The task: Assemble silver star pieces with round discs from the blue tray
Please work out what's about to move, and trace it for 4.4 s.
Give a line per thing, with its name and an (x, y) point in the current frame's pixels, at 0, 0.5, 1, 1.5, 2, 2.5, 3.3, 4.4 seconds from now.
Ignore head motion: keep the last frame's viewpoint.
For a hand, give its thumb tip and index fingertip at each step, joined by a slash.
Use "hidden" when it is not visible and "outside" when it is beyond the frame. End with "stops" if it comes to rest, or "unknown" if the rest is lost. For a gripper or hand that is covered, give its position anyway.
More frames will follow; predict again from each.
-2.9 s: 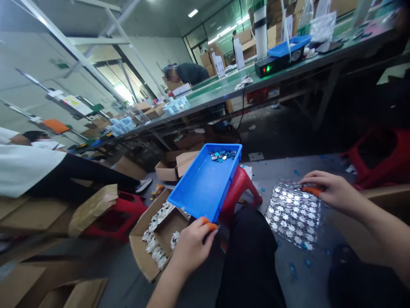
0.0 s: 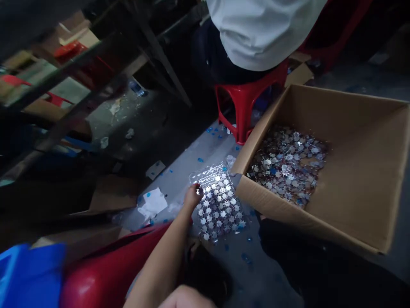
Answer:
silver star piece with disc: (199, 192) (212, 178) hidden hidden hidden hidden hidden hidden
round mirror disc: hidden hidden hidden hidden hidden outside hidden (113, 289)
left hand: (203, 187)/(200, 186) (214, 179)/(211, 176) (205, 187)/(202, 184) (35, 282)/(58, 278) (16, 295)/(11, 299) unknown

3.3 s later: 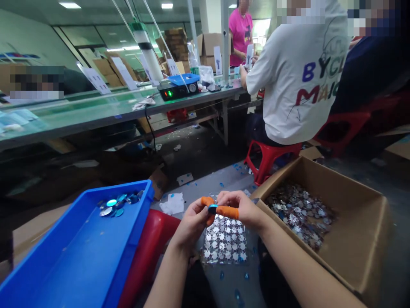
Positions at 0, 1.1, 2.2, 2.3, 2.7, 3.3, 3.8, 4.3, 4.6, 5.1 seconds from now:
round mirror disc: (213, 208) (217, 198) (217, 196) (217, 196) (219, 194) (229, 185) (256, 174) (247, 177) (230, 191) (224, 195)
blue protective film: hidden hidden hidden hidden (220, 191) (213, 193) (221, 194) (231, 196) (223, 189) hidden
left hand: (211, 207)/(212, 209) (217, 195)/(219, 200) (218, 194)/(218, 196) (217, 194)/(217, 195) (219, 197)/(220, 197) (211, 192)/(211, 195) (256, 303)/(254, 298) (228, 202)/(227, 197) (221, 197)/(220, 191) (220, 199)/(220, 195)
right hand: (218, 214)/(217, 212) (225, 201)/(218, 199) (224, 198)/(217, 196) (223, 199)/(217, 194) (221, 196)/(221, 197) (234, 187)/(237, 189) (257, 178)/(260, 181) (254, 181)/(253, 182) (235, 191)/(236, 193) (227, 197)/(231, 197)

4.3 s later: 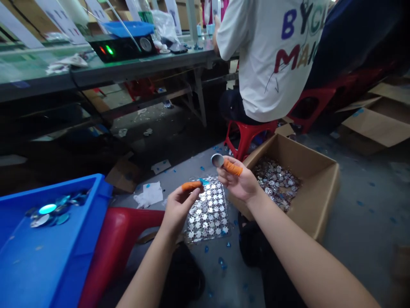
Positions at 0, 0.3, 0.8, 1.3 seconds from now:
round mirror disc: (217, 160) (198, 178) (192, 183) (193, 179)
blue protective film: (203, 182) (192, 176) hidden hidden
left hand: (199, 190)/(199, 184) (189, 186)/(188, 179) (187, 189)/(189, 183) (188, 188)/(189, 186)
right hand: (225, 164)/(225, 164) (204, 178)/(206, 179) (193, 186)/(200, 185) (197, 183)/(201, 181)

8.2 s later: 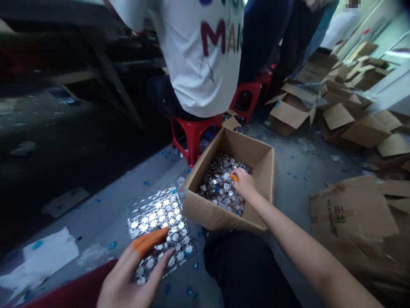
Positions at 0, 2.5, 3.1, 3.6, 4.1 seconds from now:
silver star piece: hidden (61, 273) (47, 282) (67, 285) (23, 282)
right hand: (234, 178)/(231, 177) outside/(74, 262) outside/(65, 260) outside/(81, 261) outside/(38, 254)

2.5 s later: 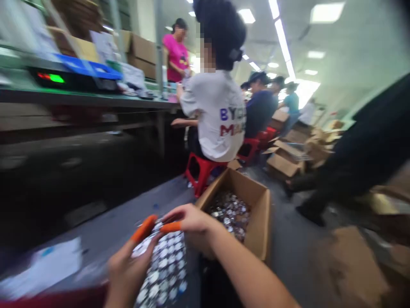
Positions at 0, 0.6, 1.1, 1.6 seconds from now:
right hand: (157, 239)/(156, 227) (156, 234)/(152, 225) (159, 240)/(156, 229) (162, 225)/(156, 212)

